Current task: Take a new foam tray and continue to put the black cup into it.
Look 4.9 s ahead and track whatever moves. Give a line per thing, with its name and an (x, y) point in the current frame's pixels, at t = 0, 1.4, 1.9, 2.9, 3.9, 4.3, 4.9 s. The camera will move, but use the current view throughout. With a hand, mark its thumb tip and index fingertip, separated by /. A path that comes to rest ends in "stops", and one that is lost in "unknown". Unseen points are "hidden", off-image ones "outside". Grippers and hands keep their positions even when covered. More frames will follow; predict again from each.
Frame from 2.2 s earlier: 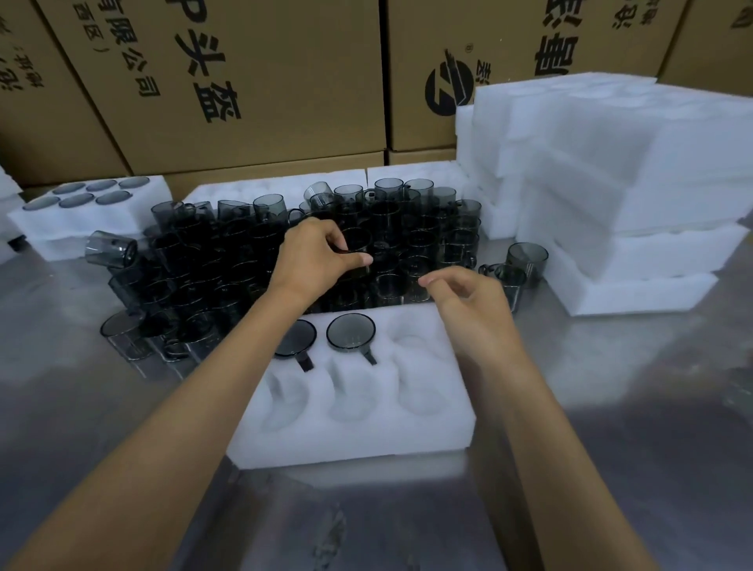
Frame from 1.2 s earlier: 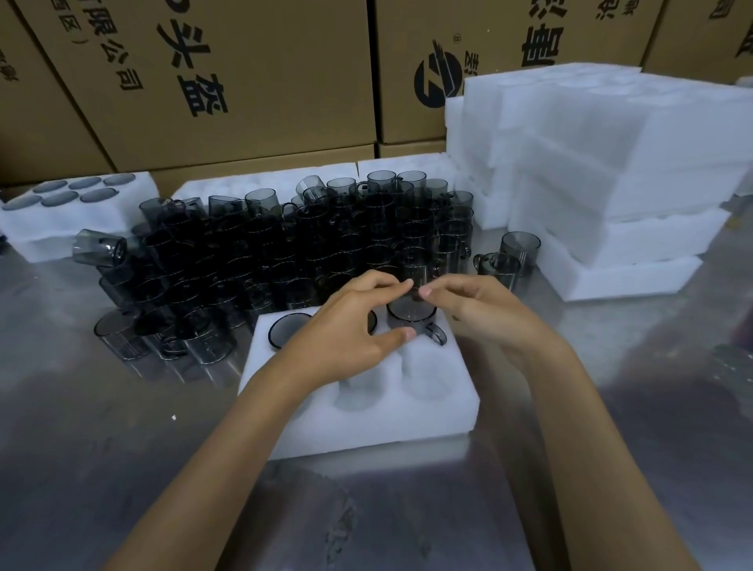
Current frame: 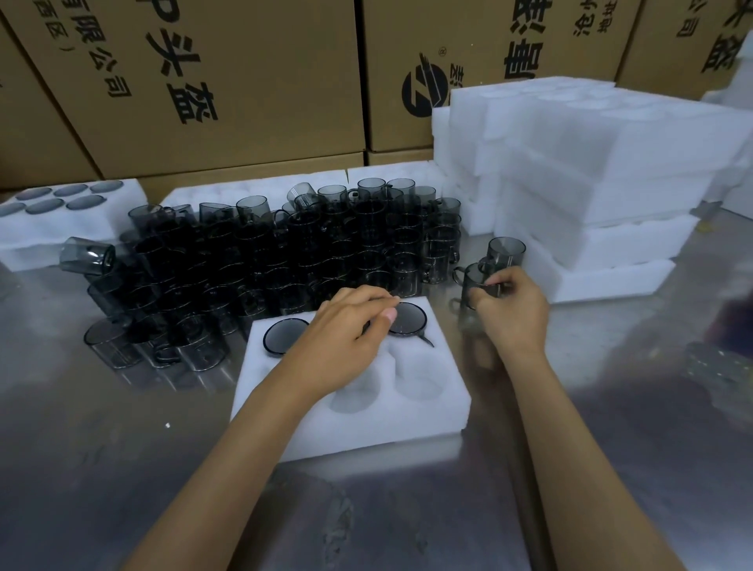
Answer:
black translucent cup: (480, 284) (413, 356) (419, 361) (413, 366) stops
black translucent cup: (506, 253) (506, 253) (506, 253) (506, 253) (481, 262) (369, 235) (351, 330)
left hand: (389, 308)/(402, 296) (405, 378)/(407, 319) (409, 389)/(408, 332) (382, 386)/(422, 324) (358, 346)/(399, 303) (336, 262)/(325, 227) (347, 291)/(344, 303)
right hand: (476, 292)/(484, 285) (396, 322)/(419, 320) (399, 311)/(430, 330) (413, 334)/(456, 356) (483, 271)/(481, 266) (367, 268)/(371, 263) (342, 341)/(366, 297)

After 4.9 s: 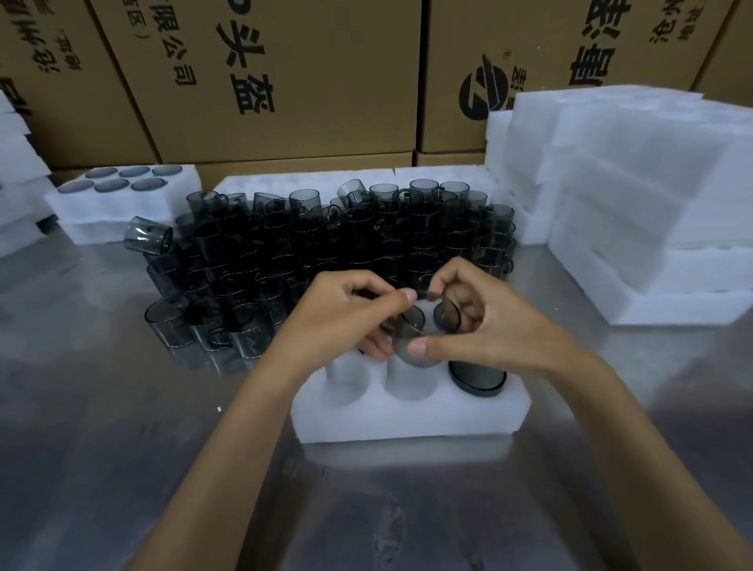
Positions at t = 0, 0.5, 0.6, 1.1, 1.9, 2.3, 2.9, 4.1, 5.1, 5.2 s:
black translucent cup: (414, 334) (416, 354) (410, 359) (410, 365) (407, 377) (404, 377) (375, 372) stops
black translucent cup: hidden hidden hidden hidden hidden hidden (443, 221) (362, 273) (339, 366) (339, 366)
left hand: (413, 294)/(407, 306) (397, 321)/(404, 329) (398, 322)/(403, 329) (404, 331)/(409, 325) (393, 372)/(378, 292) (392, 370)/(374, 292) (357, 292)/(364, 294) (326, 269)/(338, 256) (330, 329)/(337, 314) (330, 330)/(335, 316)
right hand: (410, 345)/(431, 302) (409, 372)/(429, 327) (407, 376)/(427, 332) (406, 362)/(431, 342) (417, 374)/(427, 276) (409, 356)/(425, 274) (430, 231)/(429, 208) (351, 309)/(361, 239) (324, 399)/(337, 332) (322, 382)/(339, 338)

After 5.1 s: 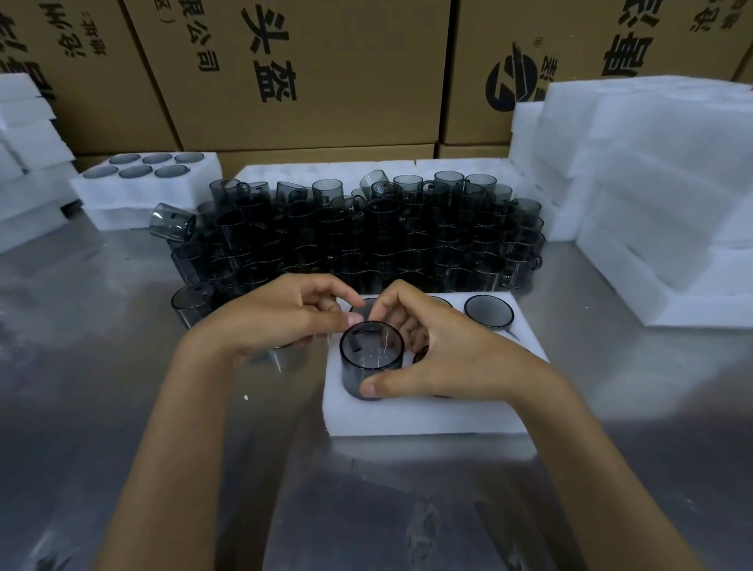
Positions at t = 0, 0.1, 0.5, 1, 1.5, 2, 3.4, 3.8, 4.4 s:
white foam tray: (433, 383) (433, 383) (433, 383) (433, 383) (433, 383) (433, 383) (433, 383) (433, 383) (447, 368)
black translucent cup: (172, 223) (172, 223) (172, 223) (172, 223) (172, 223) (172, 223) (184, 218) (250, 261) hidden
left hand: (363, 321)/(368, 306) (362, 322)/(365, 308) (364, 323)/(374, 295) (366, 344)/(378, 304) (366, 354)/(375, 294) (346, 294)/(357, 283) (189, 229)/(187, 220) (259, 257)/(259, 246) (353, 303)/(362, 288)
right hand: (359, 391)/(370, 324) (358, 374)/(373, 330) (368, 367)/(376, 334) (362, 391)/(367, 339) (357, 400)/(361, 347) (344, 346)/(372, 352) (429, 238)/(423, 254) (442, 254)/(435, 271) (495, 323)/(518, 345)

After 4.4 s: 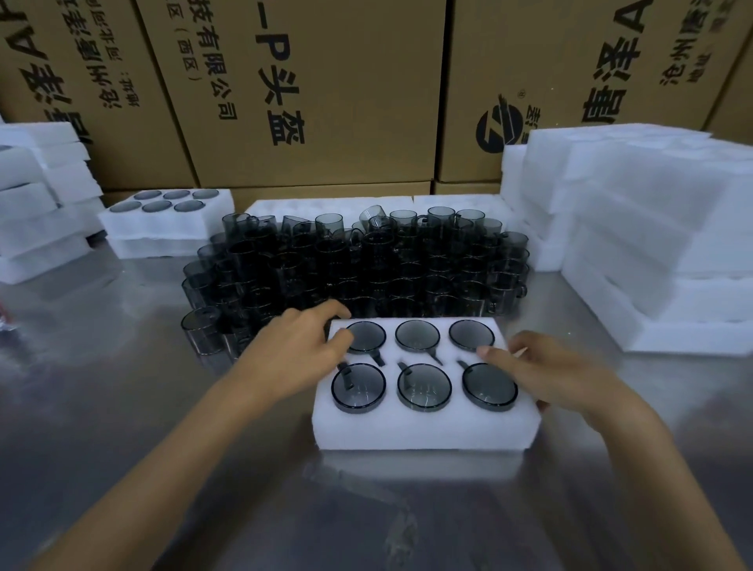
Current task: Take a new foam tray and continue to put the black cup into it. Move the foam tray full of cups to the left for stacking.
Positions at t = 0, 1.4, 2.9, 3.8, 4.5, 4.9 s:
white foam tray: (424, 383) (222, 142) (167, 186) stops
white foam tray: (680, 182) (680, 182) (680, 182) (667, 146) (448, 417) (427, 416)
black translucent cup: (472, 334) (293, 129) hidden hidden hidden hidden
black translucent cup: (489, 386) (265, 154) hidden hidden hidden hidden
black translucent cup: (424, 386) (211, 130) hidden hidden hidden hidden
black translucent cup: (358, 386) (163, 110) hidden hidden hidden hidden
left hand: (345, 325)/(354, 312) (246, 146)/(236, 144) (397, 195)/(374, 163) (512, 119)/(520, 138) (382, 345)/(377, 344) (311, 285)/(306, 266)
right hand: (477, 345)/(499, 367) (400, 208)/(403, 204) (448, 201)/(439, 202) (687, 242)/(683, 198) (474, 335)/(468, 328) (452, 333)/(450, 340)

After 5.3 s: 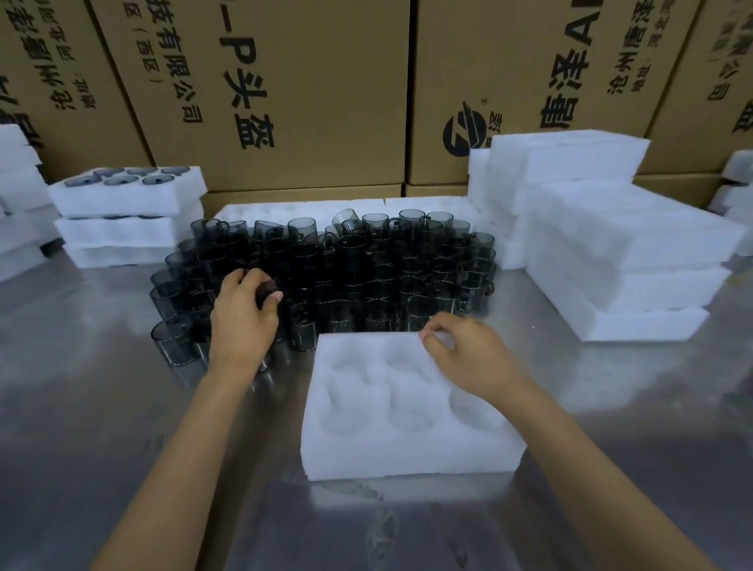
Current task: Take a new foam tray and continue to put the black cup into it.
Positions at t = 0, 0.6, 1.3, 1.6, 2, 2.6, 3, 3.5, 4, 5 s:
black translucent cup: (264, 294) (347, 322) (338, 396) (333, 408) (335, 393) (336, 400) (335, 405) (345, 402) stops
black translucent cup: hidden hidden hidden hidden hidden hidden hidden (290, 330) (301, 302) (379, 331)
left hand: (277, 291)/(270, 286) (354, 353)/(351, 286) (320, 379)/(345, 357) (321, 382)/(337, 372) (325, 371)/(339, 352) (329, 388)/(341, 346) (331, 395)/(329, 321) (294, 342)/(294, 321) (299, 318)/(303, 302) (394, 370)/(368, 300)
right hand: (424, 332)/(423, 337) (360, 321)/(349, 290) (343, 366)/(339, 376) (342, 377)/(335, 385) (345, 365)/(342, 373) (345, 361)/(348, 349) (341, 374)/(347, 349) (351, 360)/(361, 375) (367, 332)/(361, 349) (396, 312)/(398, 313)

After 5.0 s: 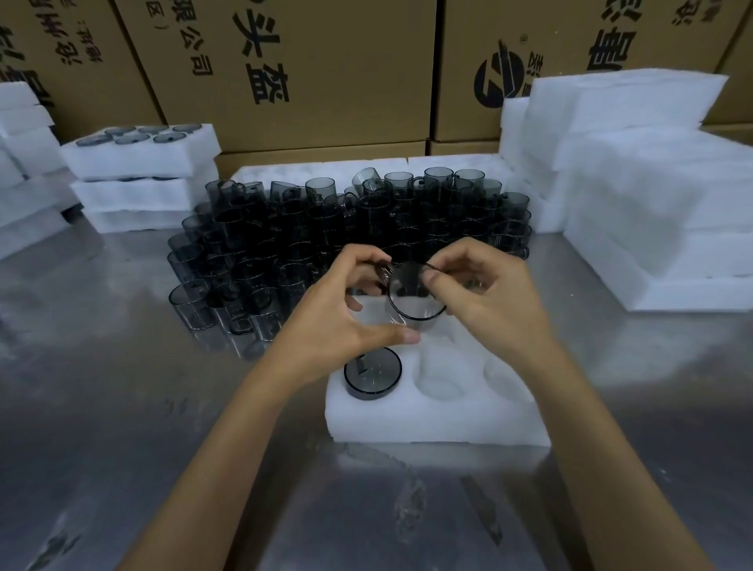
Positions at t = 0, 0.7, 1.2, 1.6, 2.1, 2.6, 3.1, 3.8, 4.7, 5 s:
white foam tray: (438, 377) (438, 377) (438, 377) (438, 377) (422, 358) stops
black translucent cup: (414, 293) (451, 363) (450, 370) (449, 376) (425, 360) stops
black translucent cup: hidden hidden hidden hidden (470, 268) (463, 276) (476, 290) (487, 345) (481, 351) (482, 350)
left hand: (424, 339)/(395, 262) (445, 408)/(430, 330) (438, 365)/(426, 290) (438, 378)/(417, 294) (398, 347)/(404, 299) (392, 354)/(407, 317) (406, 311)/(406, 286) (445, 343)/(479, 318) (442, 338)/(470, 317) (388, 263)/(405, 261)
right hand: (425, 275)/(428, 277) (438, 322)/(452, 334) (461, 348)/(444, 300) (448, 356)/(443, 290) (486, 270)/(476, 266) (443, 280)/(460, 293) (476, 298)/(492, 312) (462, 356)/(487, 366) (488, 341)/(484, 296) (517, 297)/(478, 300)

